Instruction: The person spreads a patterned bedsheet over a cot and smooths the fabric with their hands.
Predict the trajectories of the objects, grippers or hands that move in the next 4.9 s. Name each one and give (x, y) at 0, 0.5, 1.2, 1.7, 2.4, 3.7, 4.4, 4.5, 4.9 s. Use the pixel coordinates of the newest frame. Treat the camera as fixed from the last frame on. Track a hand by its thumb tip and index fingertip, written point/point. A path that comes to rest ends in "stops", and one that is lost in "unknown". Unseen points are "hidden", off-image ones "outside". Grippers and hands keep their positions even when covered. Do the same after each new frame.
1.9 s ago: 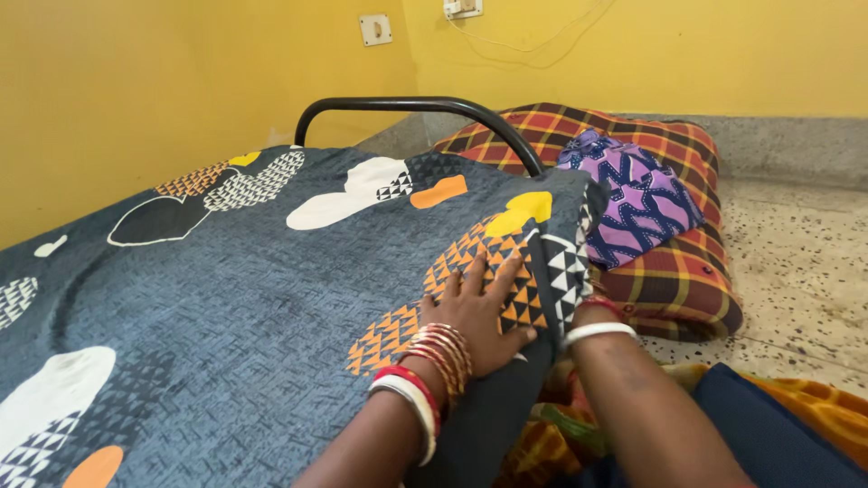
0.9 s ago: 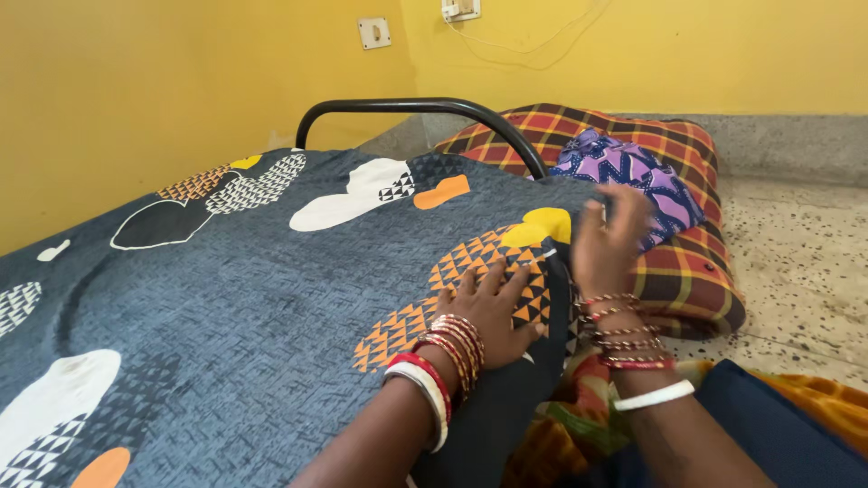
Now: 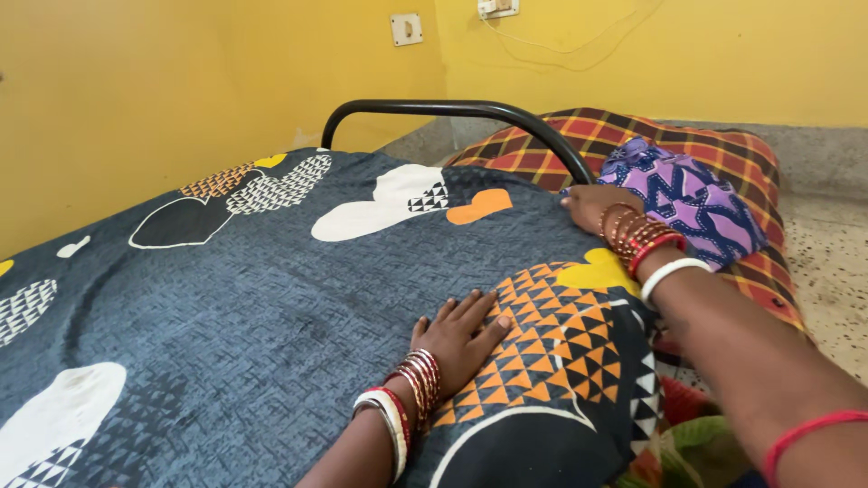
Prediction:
blue-grey bedsheet with heart pattern: (305, 319) (296, 327) (250, 363) (167, 418) (108, 460) outside outside outside (26, 486)
left hand: (507, 324)/(490, 294) (512, 323)/(498, 292) (521, 474)/(480, 351) (379, 453)/(381, 384) outside/(271, 448) outside outside outside outside
right hand: (567, 201)/(576, 200) (518, 256)/(515, 234) (570, 413)/(516, 327) (506, 380)/(445, 334) (466, 397)/(419, 332) outside outside outside outside

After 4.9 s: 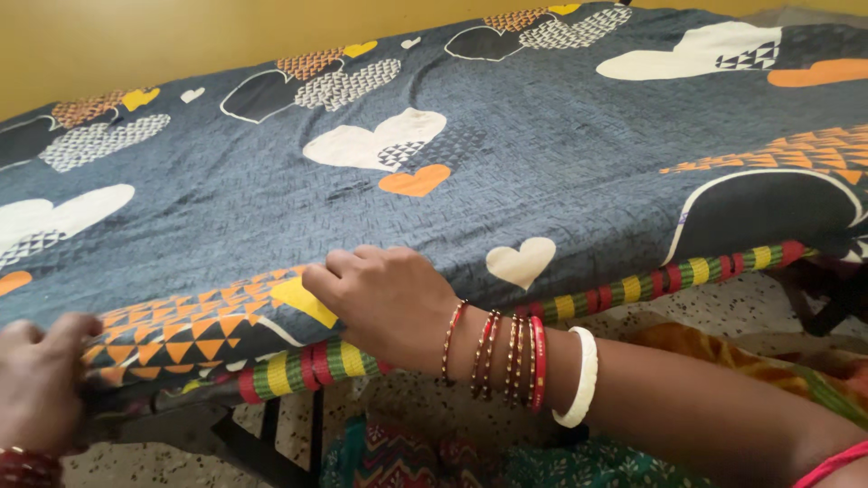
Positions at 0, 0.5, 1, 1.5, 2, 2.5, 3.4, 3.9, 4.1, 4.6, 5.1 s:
blue-grey bedsheet with heart pattern: (393, 183) (409, 184) (429, 184) (457, 184) (464, 180) (450, 183) (460, 183) (454, 181) (437, 182) (414, 186) (441, 189)
left hand: (119, 377)/(103, 324) (445, 324)/(429, 232) (628, 236)/(633, 182) (728, 205)/(743, 170) (788, 239)/(780, 187) (789, 244)/(781, 186) (814, 261)/(824, 187) (826, 250)/(795, 170) (729, 227)/(681, 171) (511, 327)/(486, 250) (362, 205)/(356, 204)
right hand: (349, 312)/(317, 282) (452, 309)/(440, 261) (740, 235)/(740, 167) (847, 206)/outside outside outside outside outside (772, 83)/(761, 86) (506, 277)/(485, 243) (408, 309)/(390, 275)

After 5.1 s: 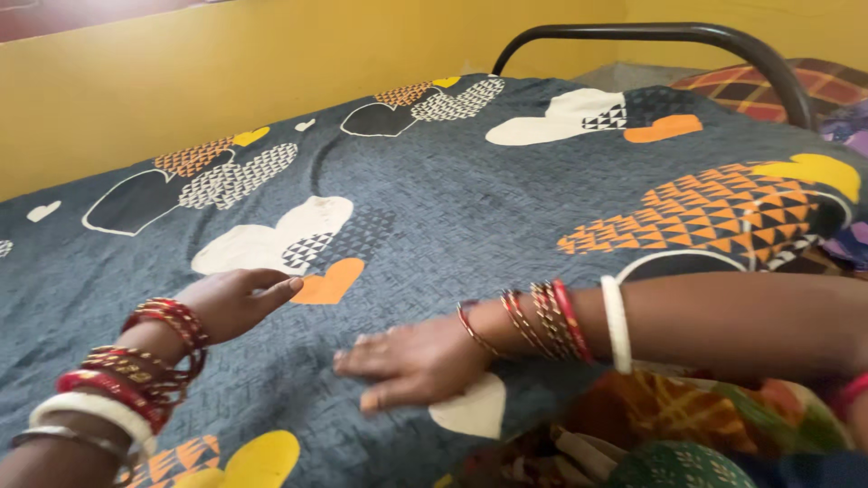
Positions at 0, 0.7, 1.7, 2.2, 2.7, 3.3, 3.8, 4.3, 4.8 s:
blue-grey bedsheet with heart pattern: (380, 258) (365, 262) (337, 265) (347, 267) (322, 265) (360, 259) (360, 255) (367, 248) (372, 251)
left hand: (292, 290)/(284, 288) (295, 314)/(295, 292) (373, 368)/(396, 322) (307, 351)/(301, 313) (351, 389)/(367, 345) (582, 251)/(570, 227) (579, 249)/(567, 226) (589, 249)/(576, 228) (588, 245)/(579, 224)
right hand: (370, 411)/(339, 368) (325, 377)/(304, 344) (387, 268)/(381, 235) (388, 275)/(380, 249) (528, 221)/(534, 204) (575, 179)/(583, 152) (614, 143)/(650, 139) (638, 109)/(654, 99) (637, 139)/(672, 132)

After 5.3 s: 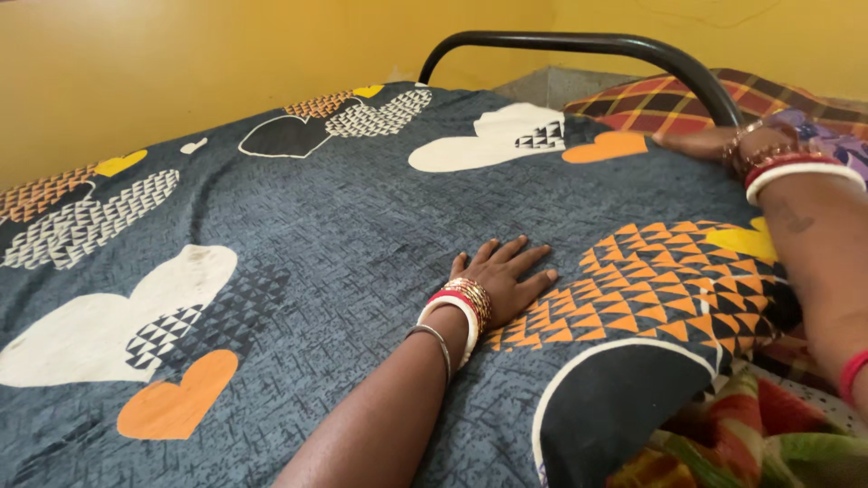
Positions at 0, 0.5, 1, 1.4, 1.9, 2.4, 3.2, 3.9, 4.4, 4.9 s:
blue-grey bedsheet with heart pattern: (319, 285) (330, 285) (353, 280) (363, 280) (358, 292) (345, 288) (233, 314) (221, 325) (202, 356) (183, 377)
left hand: (555, 276)/(546, 247) (549, 272)/(539, 241) (567, 291)/(570, 262) (581, 276)/(572, 262) (695, 389)/(644, 262) (639, 377)/(563, 266) (358, 484)/(298, 362) (145, 436)/(109, 398) (174, 418)/(163, 369) (186, 415)/(167, 367)
right hand: (658, 138)/(695, 134) (616, 198)/(622, 184) (765, 218)/(741, 185) (740, 284)/(730, 228) (748, 278)/(737, 222) (586, 264)/(571, 251) (332, 430)/(322, 363) (299, 449)/(253, 441) outside (217, 384)/(198, 342)

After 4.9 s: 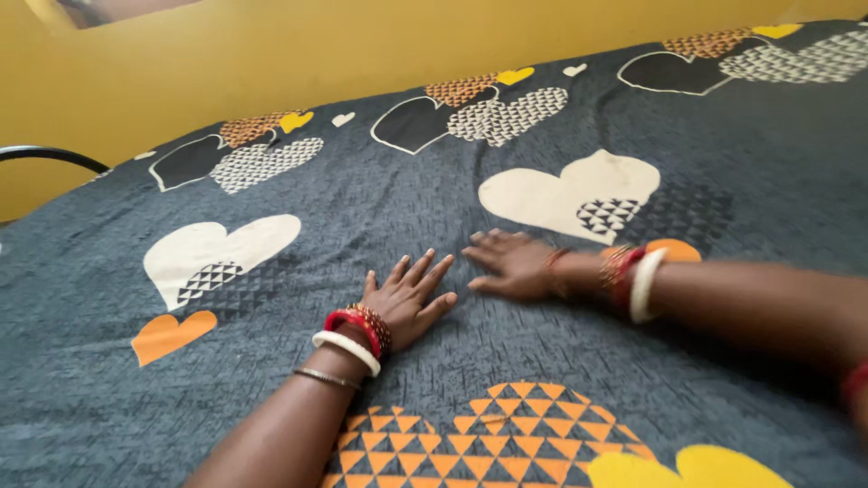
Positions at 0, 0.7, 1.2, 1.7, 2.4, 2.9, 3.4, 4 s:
blue-grey bedsheet with heart pattern: (454, 271) (457, 249) (452, 231) (453, 233) (465, 233) (462, 235) (468, 228) (456, 220)
left hand: (455, 302)/(447, 259) (406, 286)/(403, 256) (429, 247)/(417, 219) (476, 221)/(478, 209) (402, 233)/(398, 216) (406, 235)/(400, 216) (390, 244)/(382, 221) (603, 419)/(648, 340)
right hand: (475, 289)/(466, 249) (444, 294)/(431, 262) (495, 232)/(487, 218) (487, 200)/(482, 182) (621, 174)/(641, 156) (425, 292)/(423, 258) (683, 206)/(708, 181) (661, 198)/(665, 182)

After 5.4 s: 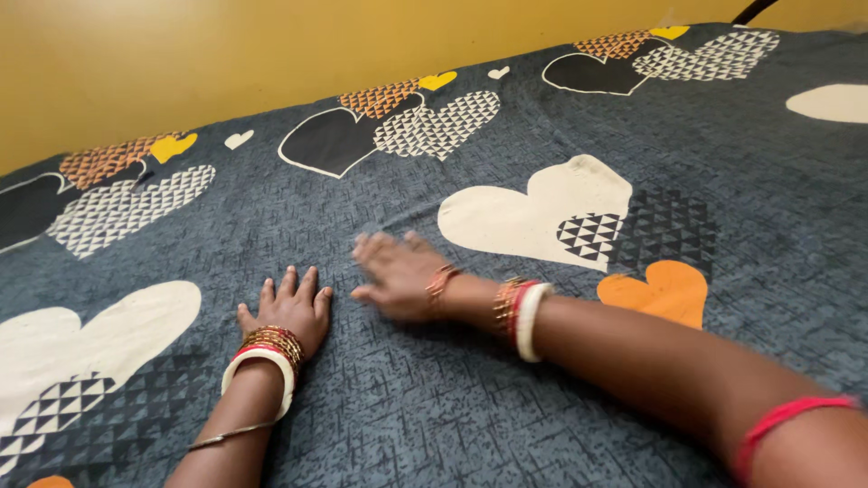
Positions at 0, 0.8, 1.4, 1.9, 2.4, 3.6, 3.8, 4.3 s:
blue-grey bedsheet with heart pattern: (420, 271) (400, 272) (405, 279) (399, 283) (411, 289) (408, 288) (404, 287) (402, 295)
left hand: (326, 291)/(310, 267) (531, 369)/(521, 315) (193, 334)/(154, 319) (472, 374)/(463, 317) (528, 321)/(512, 261) (348, 295)/(345, 275) (354, 296)/(345, 275) (369, 297)/(350, 267)
right hand: (362, 291)/(366, 249) (483, 198)/(499, 175) (498, 199)/(512, 177) (496, 199)/(509, 177) (437, 305)/(405, 269) (417, 330)/(407, 287) (498, 259)/(501, 223) (461, 338)/(443, 295)

